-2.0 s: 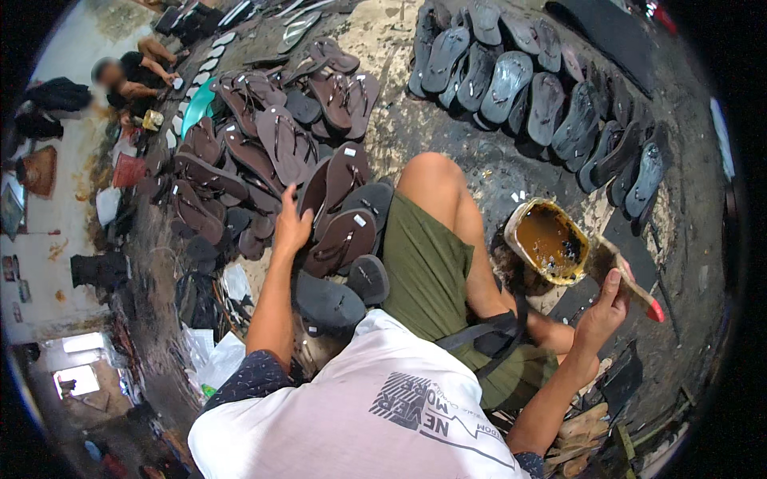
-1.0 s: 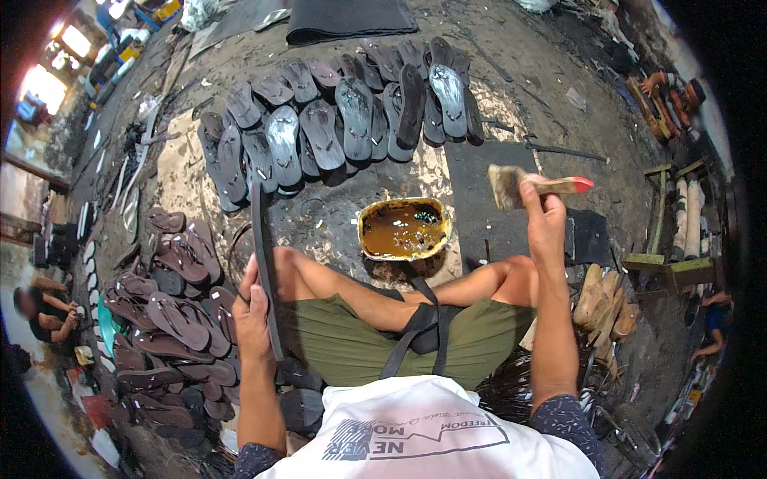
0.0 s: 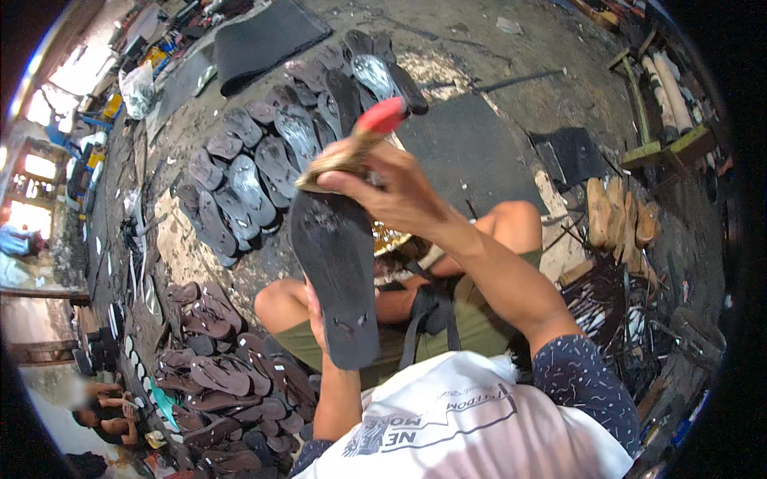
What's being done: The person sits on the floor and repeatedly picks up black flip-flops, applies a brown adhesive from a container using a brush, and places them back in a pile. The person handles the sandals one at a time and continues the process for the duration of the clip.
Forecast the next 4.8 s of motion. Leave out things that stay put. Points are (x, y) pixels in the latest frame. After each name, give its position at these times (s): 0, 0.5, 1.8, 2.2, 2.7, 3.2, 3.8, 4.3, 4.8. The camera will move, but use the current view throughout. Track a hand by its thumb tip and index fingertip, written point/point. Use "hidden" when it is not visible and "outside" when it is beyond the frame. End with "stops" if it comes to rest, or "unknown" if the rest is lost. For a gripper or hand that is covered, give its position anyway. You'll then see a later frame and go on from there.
wooden brush with red tip: (352, 146) (372, 280) (464, 152) (420, 173) (407, 169) (449, 136) (462, 133) (455, 121) (373, 134)
dark flip-flop: (336, 278) (289, 222) (322, 121) stops
dark flip-flop: hidden hidden (296, 389) (275, 380) (204, 351) (256, 337) (272, 320) (288, 278) (356, 272)
dark flip-flop: (285, 359) (285, 359) (285, 359) (278, 346) (268, 325) (260, 304) (254, 288) stops
left hand: (302, 288)/(322, 256) (266, 237)/(276, 204) (280, 391)/(272, 394) (293, 406)/(287, 402) (221, 391)/(219, 381) (280, 354)/(267, 342) (310, 358)/(277, 335) (268, 298)/(291, 273) (319, 294)/(332, 257)
right hand: (337, 184)/(334, 170) (343, 308)/(335, 287) (455, 165)/(457, 159) (406, 184)/(406, 178) (394, 193)/(388, 179) (434, 143)/(431, 134) (449, 136)/(442, 129) (439, 118)/(431, 118) (353, 155)/(355, 147)

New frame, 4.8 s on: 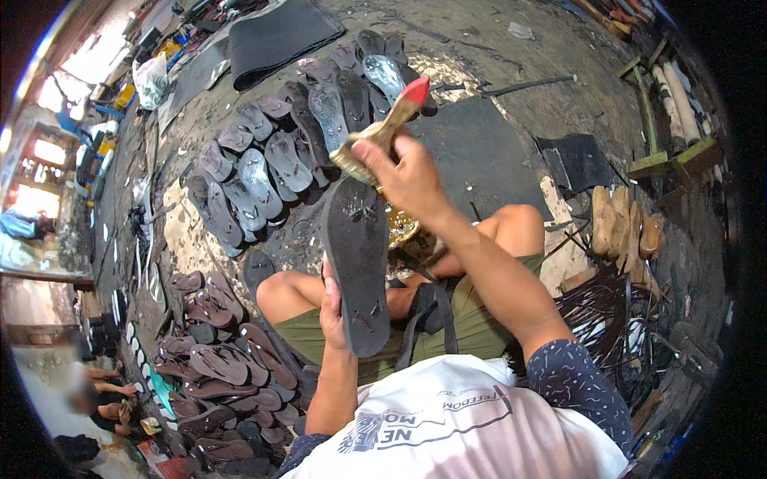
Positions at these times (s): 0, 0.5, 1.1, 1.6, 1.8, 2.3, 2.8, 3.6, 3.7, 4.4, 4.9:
wooden brush with red tip: (380, 132) (357, 186) (335, 212) (476, 207) (513, 187) (382, 210) (485, 140) (406, 165) (384, 147) (343, 184) (467, 187)
dark flip-flop: (357, 266) (325, 252) (341, 236) (291, 135) stops
dark flip-flop: (258, 271) (258, 271) (258, 271) (258, 271) (258, 271) (245, 300) (280, 282) (344, 267) (346, 270) (350, 238) (267, 161)
left hand: (320, 285)/(335, 250) (292, 271)/(302, 236) (301, 244)/(312, 214) (268, 178)/(285, 170) (235, 260)/(225, 256) (254, 333)/(229, 315) (257, 289)/(259, 266) (303, 285)/(328, 255) (302, 287)/(325, 258) (310, 234)/(324, 204) (241, 194)/(254, 187)
right hand: (360, 152)/(362, 144) (337, 219)/(335, 203) (326, 242)/(327, 225) (448, 226)/(451, 211) (497, 191)/(493, 182) (383, 223)/(387, 210) (457, 147)/(455, 148) (383, 183)/(378, 177) (357, 174)/(355, 155) (333, 220)/(328, 202) (434, 212)/(438, 193)

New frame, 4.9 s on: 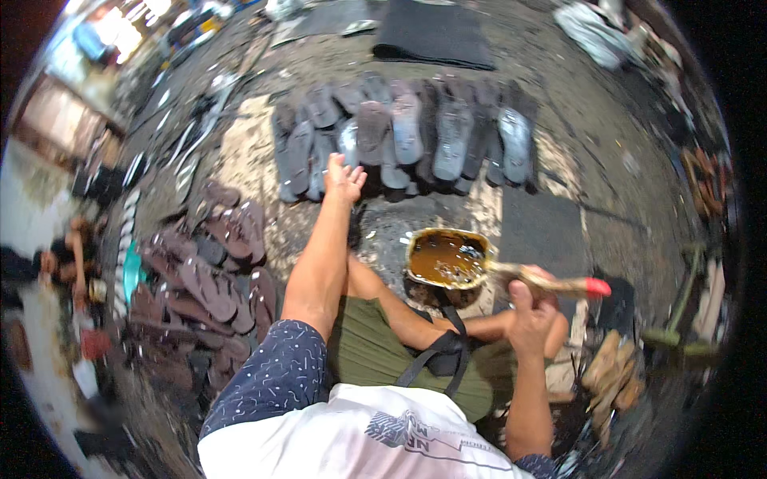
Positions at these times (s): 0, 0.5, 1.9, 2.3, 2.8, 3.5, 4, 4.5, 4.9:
wooden brush with red tip: (549, 283) (562, 245) (506, 245) (521, 250) (507, 239) (479, 256) (501, 207) (441, 314) (453, 289)
dark flip-flop: (262, 299) (262, 299) (263, 226) (260, 247) (291, 252) (420, 292) (403, 288) (399, 233) (379, 218)
left hand: (335, 148)/(349, 150) (277, 323)/(259, 313) (280, 234)/(255, 228) (271, 248)/(269, 242) (294, 274)/(283, 251) (397, 283)/(415, 260) (367, 285)/(393, 256) (374, 214)/(393, 196) (351, 202)/(379, 200)
right hand: (514, 285)/(524, 271) (550, 240)/(548, 258) (489, 245)/(488, 250) (501, 252)/(503, 245) (484, 258)/(490, 249) (446, 274)/(456, 253) (473, 229)/(481, 210) (408, 324)/(413, 304) (422, 304)/(424, 289)

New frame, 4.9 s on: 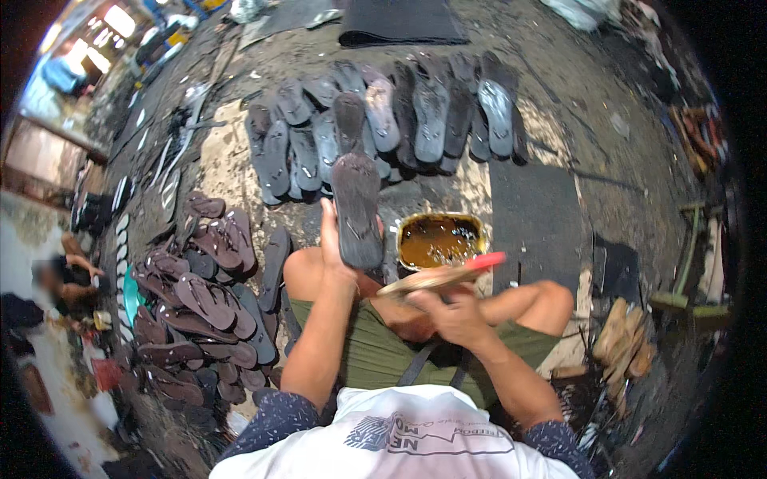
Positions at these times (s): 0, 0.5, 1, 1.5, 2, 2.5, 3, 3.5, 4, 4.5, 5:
wooden brush with red tip: (441, 277) (553, 237) (460, 219) (548, 227) (436, 272) (493, 187) (430, 301) (475, 288) (552, 282) (525, 218) (445, 225)
dark flip-flop: (357, 212) (312, 121) stops
dark flip-flop: (274, 266) (274, 266) (252, 255) (290, 270) (387, 255) (381, 275) (373, 218) (407, 189) (407, 70) stops
dark flip-flop: (205, 301) (205, 301) (205, 301) (205, 301) (205, 301) (205, 301) (205, 301) (205, 301) (205, 301) (197, 307) (218, 284)
left hand: (325, 200)/(353, 194) (264, 197)/(269, 196) (233, 265)/(231, 252) (303, 293)/(284, 266) (356, 262)/(373, 232) (351, 286)/(360, 250) (349, 224)/(358, 195) (390, 177)/(417, 176) (375, 125)/(386, 136) (208, 296)/(188, 297) (219, 297)/(208, 284)
right hand: (411, 297)/(411, 280) (532, 238)/(535, 227) (456, 233)/(460, 226) (534, 231)/(538, 219) (405, 290)/(406, 271) (468, 198)/(463, 188) (396, 320)/(402, 296) (443, 307)/(443, 293) (529, 282)/(535, 272) (511, 211)/(513, 230) (444, 236)/(444, 225)

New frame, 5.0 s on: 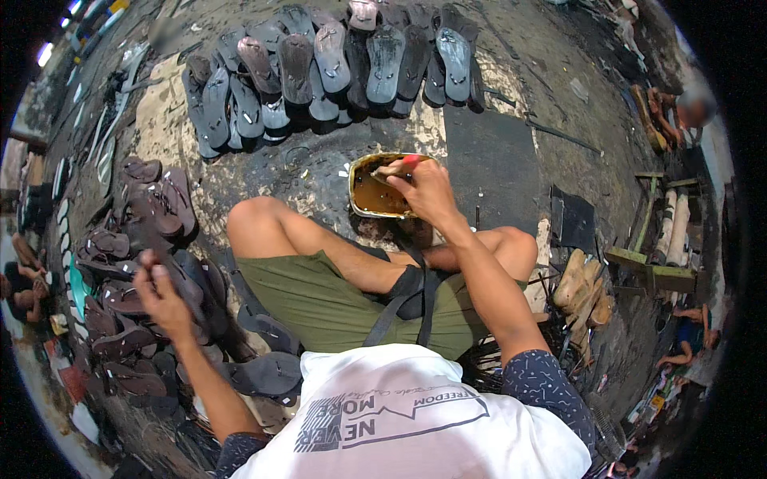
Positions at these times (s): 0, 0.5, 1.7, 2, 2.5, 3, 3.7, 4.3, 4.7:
wooden brush with red tip: (398, 166) (526, 164) (407, 221) (397, 227) (537, 236) (554, 228) (519, 163) (478, 153) (392, 169)
dark flip-flop: (156, 251) (246, 218) (314, 165) (334, 154) (366, 148) (398, 98) (430, 52) stops
dark flip-flop: hidden hidden hidden hidden hidden hidden (169, 295) (185, 265) (239, 232)
left hand: (159, 267)/(146, 255) (220, 228)/(237, 201) (278, 172)/(285, 137) (311, 156)/(330, 127) (346, 130)/(395, 132) (376, 97)/(390, 110) (189, 284)/(159, 277) (202, 262)/(179, 251) (253, 251)/(215, 230)
right hand: (397, 179)/(397, 167) (498, 166)/(496, 158) (374, 244)/(370, 224) (367, 253)/(373, 222) (505, 237)/(508, 220) (535, 226)/(540, 215) (511, 165)/(505, 158) (453, 155)/(449, 145) (391, 181)/(393, 170)

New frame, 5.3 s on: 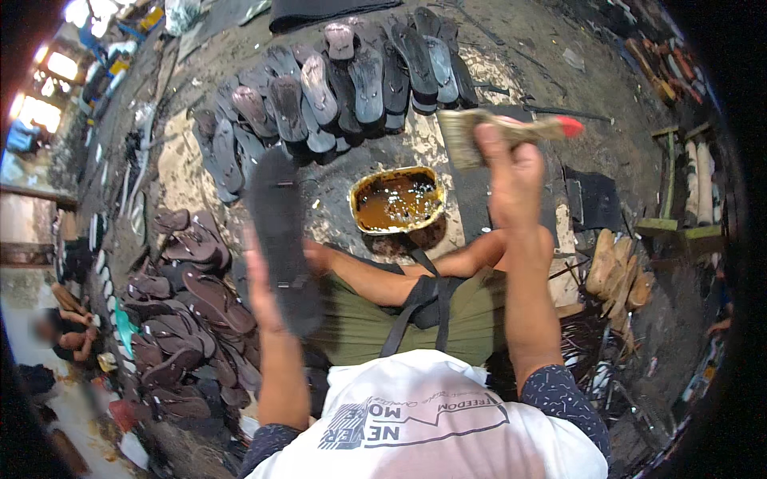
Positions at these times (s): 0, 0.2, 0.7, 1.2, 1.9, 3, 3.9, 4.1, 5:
wooden brush with red tip: (508, 134) (378, 183) (421, 176) (386, 250) (456, 214) (497, 160) (500, 140) (370, 152) (402, 163)
dark flip-flop: (284, 239) (347, 251) (348, 248) (319, 202) (357, 153) (344, 84) stops
dark flip-flop: (219, 299) (219, 299) (219, 299) (219, 299) (219, 299) (211, 304) (282, 239) (352, 242) (348, 233)
left hand: (250, 258)/(259, 227) (301, 244)/(332, 218) (303, 264)/(314, 228) (286, 211)/(297, 180) (322, 135)/(356, 126) (220, 323)/(210, 316) (249, 251)/(270, 221) (309, 237)/(341, 212) (299, 235)/(337, 207)
right hand: (475, 127)/(469, 122) (357, 195)/(361, 175) (400, 171)/(398, 159) (362, 280)/(356, 261) (423, 235)/(421, 220) (477, 161)/(475, 157) (462, 144)/(459, 143) (354, 189)/(356, 170) (375, 203)/(369, 184)

